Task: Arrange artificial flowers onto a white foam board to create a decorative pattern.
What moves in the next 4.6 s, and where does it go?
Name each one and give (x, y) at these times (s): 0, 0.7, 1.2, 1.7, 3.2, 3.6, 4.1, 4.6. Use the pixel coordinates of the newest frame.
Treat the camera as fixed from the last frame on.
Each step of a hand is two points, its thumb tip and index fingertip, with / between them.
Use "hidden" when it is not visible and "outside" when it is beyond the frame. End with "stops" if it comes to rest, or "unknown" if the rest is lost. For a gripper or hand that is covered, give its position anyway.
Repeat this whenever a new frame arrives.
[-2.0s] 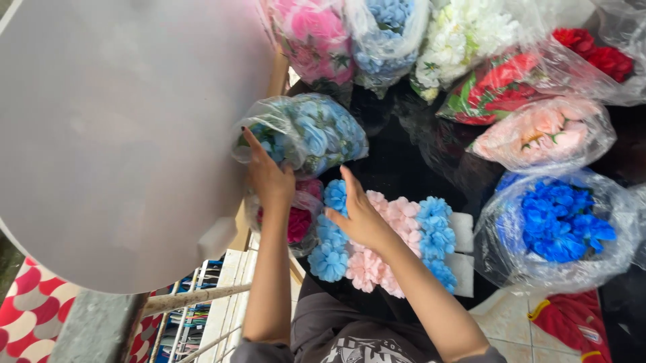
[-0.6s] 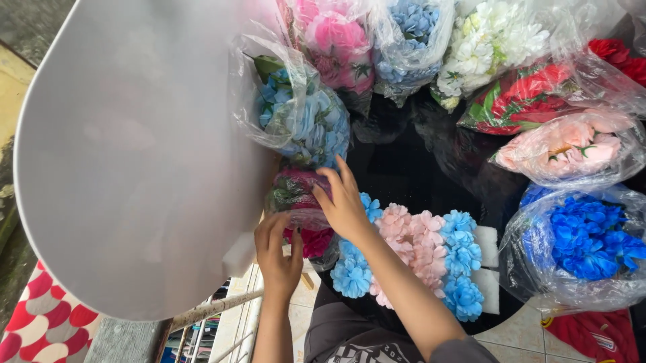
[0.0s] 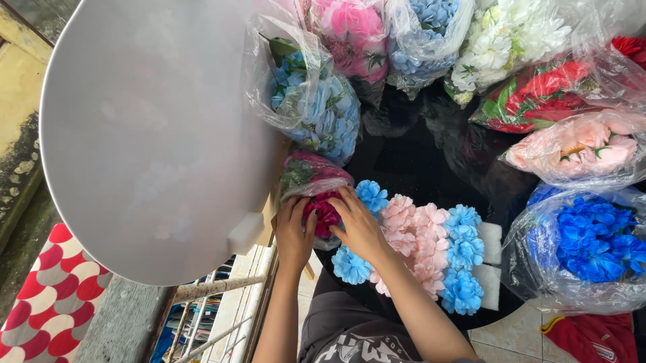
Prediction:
magenta flower: (321, 213) (368, 250) (423, 270) (475, 266) (499, 229) stops
magenta flower: hidden hidden hidden hidden hidden hidden (327, 227) (411, 269)
left hand: (315, 209)/(308, 198) (372, 273)/(350, 235) (416, 279)/(428, 258) (458, 289)/(466, 267) (440, 278)/(451, 265) (369, 238)/(369, 223) (317, 243)/(318, 226) (406, 286)/(414, 259)
right hand: (333, 227)/(331, 202) (388, 253)/(393, 258) (422, 284)/(440, 267) (477, 270)/(501, 253) (508, 256)/(522, 240) (443, 261)/(449, 243) (395, 267)/(398, 245) (417, 280)/(416, 277)

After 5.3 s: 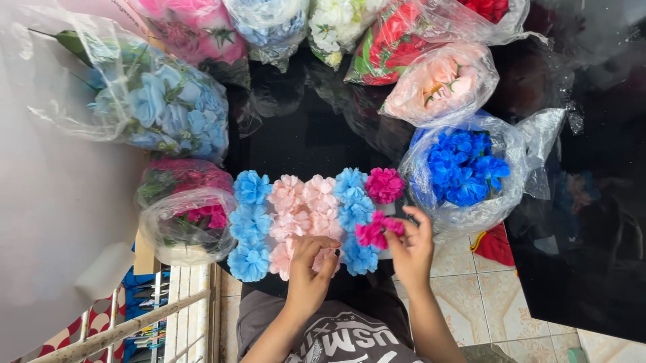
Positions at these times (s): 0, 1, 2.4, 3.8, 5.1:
magenta flower: (378, 231) (386, 220) (208, 257) (394, 248) (398, 248)
left hand: (335, 257)/(338, 247) (324, 248)/(325, 238) (186, 278)/(188, 278) (360, 275)/(372, 266) (234, 248)/(227, 234)
right hand: (384, 233)/(404, 208) (389, 222)/(395, 204) (224, 260)/(195, 233) (396, 249)/(405, 231) (292, 266)/(285, 252)

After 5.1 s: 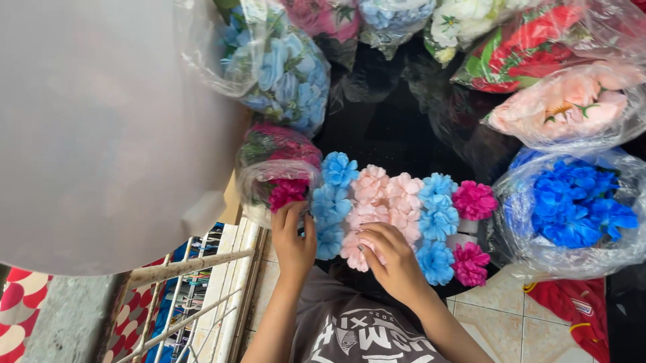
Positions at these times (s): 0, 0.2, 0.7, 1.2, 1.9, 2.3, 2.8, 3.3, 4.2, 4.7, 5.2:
magenta flower: (289, 194) (285, 195) (293, 188) (296, 192) (311, 218) (327, 222) (412, 226) (474, 217) (478, 231) (474, 227) (474, 227)
left hand: (308, 218)/(306, 203) (303, 213)/(293, 193) (299, 202)/(277, 171) (300, 206)/(283, 174) (307, 213)/(308, 203) (310, 219)/(317, 198) (414, 231)/(400, 236) (462, 225)/(473, 189) (466, 226)/(479, 199) (448, 257)/(454, 248) (435, 259)/(446, 247)
right hand: (362, 250)/(359, 235) (323, 234)/(312, 224) (312, 197)/(304, 178) (318, 202)/(308, 179) (338, 226)/(323, 232) (347, 236)/(335, 235) (468, 240)/(457, 227) (473, 236)/(472, 225) (472, 268)/(492, 235) (453, 272)/(467, 265) (467, 263)/(470, 259)

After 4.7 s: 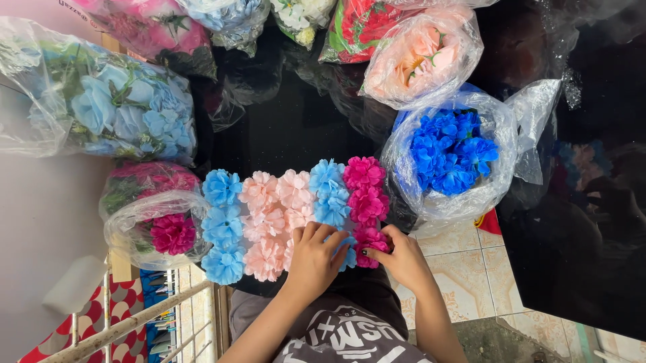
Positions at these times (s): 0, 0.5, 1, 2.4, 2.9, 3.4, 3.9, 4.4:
left hand: (346, 245)/(348, 235) (339, 250)/(344, 235) (352, 250)/(347, 228) (246, 260)/(208, 249) (269, 286)/(264, 270) (297, 284)/(300, 267) (295, 277)/(294, 261) (287, 276)/(285, 257)
right hand: (364, 254)/(378, 242) (373, 241)/(375, 237) (372, 237)/(381, 223) (374, 239)/(384, 215) (380, 241)/(391, 219) (374, 247)/(397, 225) (381, 245)/(382, 238) (373, 257)/(375, 237)

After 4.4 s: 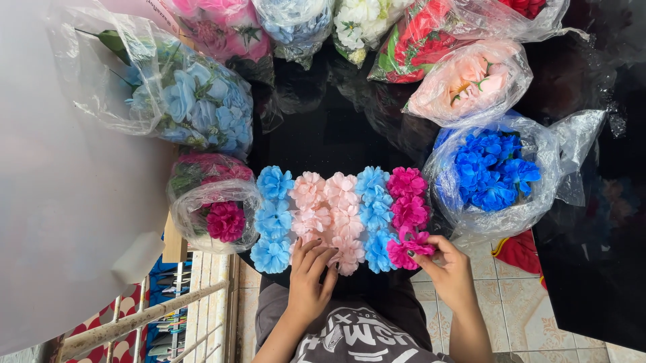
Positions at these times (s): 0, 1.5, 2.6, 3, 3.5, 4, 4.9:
magenta flower: (410, 248) (343, 260) (347, 255) stops
magenta flower: (409, 212) (409, 212) (409, 212) (410, 213) (438, 215) (456, 240) (423, 253)
pale pink flower: (347, 255) (404, 238) (414, 246) stops
pale pink flower: (344, 221) (344, 221) (344, 221) (348, 213) (352, 218) (415, 210) (414, 210)
left hand: (335, 267)/(336, 250) (333, 265)/(334, 254) (339, 244)/(336, 232) (347, 222)/(336, 212) (346, 219)/(334, 222) (406, 207)/(408, 189) (407, 203)/(405, 186)
right hand: (414, 260)/(417, 242) (419, 242)/(419, 235) (420, 237)/(433, 223) (411, 220)/(420, 215) (443, 216)/(445, 212) (460, 242)/(459, 232) (429, 255)/(420, 243)

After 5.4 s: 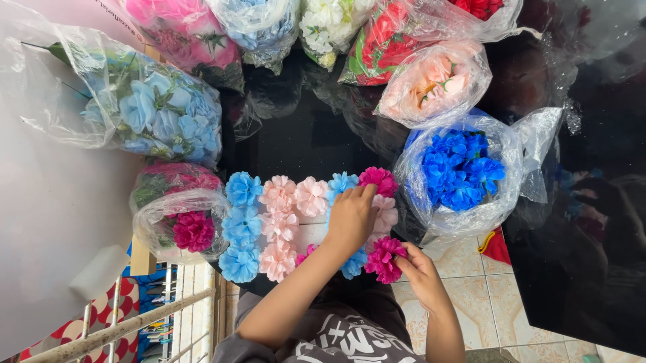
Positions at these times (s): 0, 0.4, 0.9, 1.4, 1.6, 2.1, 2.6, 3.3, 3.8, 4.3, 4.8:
magenta flower: (386, 259) (388, 255) (350, 260) (293, 260) (281, 258) (274, 251) (307, 226) (311, 224) (306, 219) stops
pale pink flower: (312, 197) (312, 197) (312, 197) (312, 197) (312, 197) (306, 204) (398, 197) (415, 216) (398, 221) (338, 244) (314, 210)
left hand: (373, 209)/(373, 192) (309, 268)/(304, 229) (305, 256)/(298, 234) (290, 277)/(297, 256) (280, 270)/(282, 250) (275, 258)/(277, 248) (301, 230)/(299, 228) (301, 227)/(303, 216) (307, 221)/(304, 207) (331, 257)/(337, 241) (309, 213)/(312, 214)
right hand: (396, 259)/(388, 248) (399, 252)/(391, 243) (362, 258)/(355, 244) (312, 264)/(314, 255) (321, 223)/(323, 213) (320, 207)/(320, 202) (412, 200)/(406, 196) (430, 221)/(428, 218) (415, 227)/(417, 225) (352, 250)/(356, 238) (382, 194)/(385, 191)

